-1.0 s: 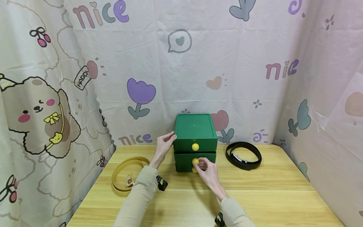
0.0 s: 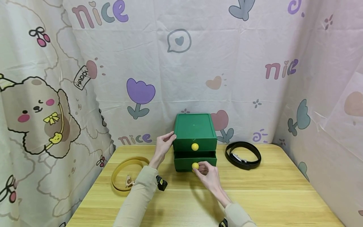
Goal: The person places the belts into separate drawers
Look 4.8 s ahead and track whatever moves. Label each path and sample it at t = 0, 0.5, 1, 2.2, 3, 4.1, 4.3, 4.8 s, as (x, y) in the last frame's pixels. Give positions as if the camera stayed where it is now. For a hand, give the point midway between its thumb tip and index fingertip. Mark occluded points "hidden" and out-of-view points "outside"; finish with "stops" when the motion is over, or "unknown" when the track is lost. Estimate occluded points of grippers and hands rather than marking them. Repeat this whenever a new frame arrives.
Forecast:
green middle drawer with yellow knob: (195, 163) (195, 164) (195, 166) (196, 169) (196, 171) stops
right hand: (191, 170) (192, 173) (192, 175) (193, 182) (193, 187) (194, 193) (194, 194) (198, 193)

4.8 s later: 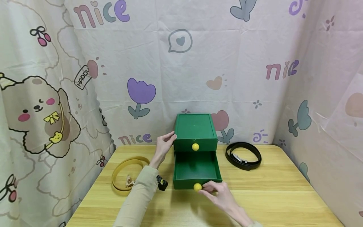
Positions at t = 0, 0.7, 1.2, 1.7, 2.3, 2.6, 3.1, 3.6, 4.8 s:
right hand: (198, 193) (226, 178) (241, 162) (238, 161) (237, 163) stops

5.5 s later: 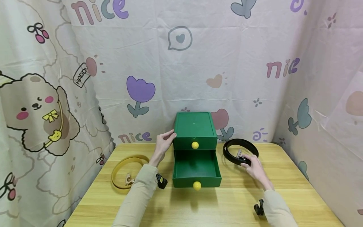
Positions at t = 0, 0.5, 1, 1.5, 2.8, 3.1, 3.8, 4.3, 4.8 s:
coiled black belt: (240, 152) (238, 148) (241, 146) (243, 153) (209, 167) (205, 167) (198, 165) stops
right hand: (240, 161) (238, 158) (243, 155) (250, 161) (217, 172) (211, 172) (202, 169) (200, 168) (198, 170)

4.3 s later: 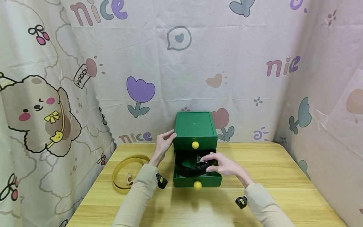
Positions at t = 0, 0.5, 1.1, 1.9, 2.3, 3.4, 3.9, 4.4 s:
right hand: (200, 167) (199, 169) (199, 173) (200, 175) (200, 175) (202, 169) (206, 163) (209, 167)

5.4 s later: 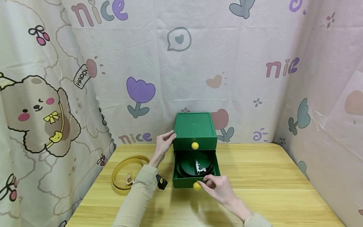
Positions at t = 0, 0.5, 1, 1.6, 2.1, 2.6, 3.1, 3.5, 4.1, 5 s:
green middle drawer with yellow knob: (197, 175) (197, 175) (197, 176) (197, 175) (197, 175) (196, 174) (196, 173) (196, 172) (195, 169) (195, 166)
right hand: (197, 186) (194, 189) (194, 190) (194, 190) (193, 189) (193, 188) (193, 186) (193, 183) (193, 179) (192, 175)

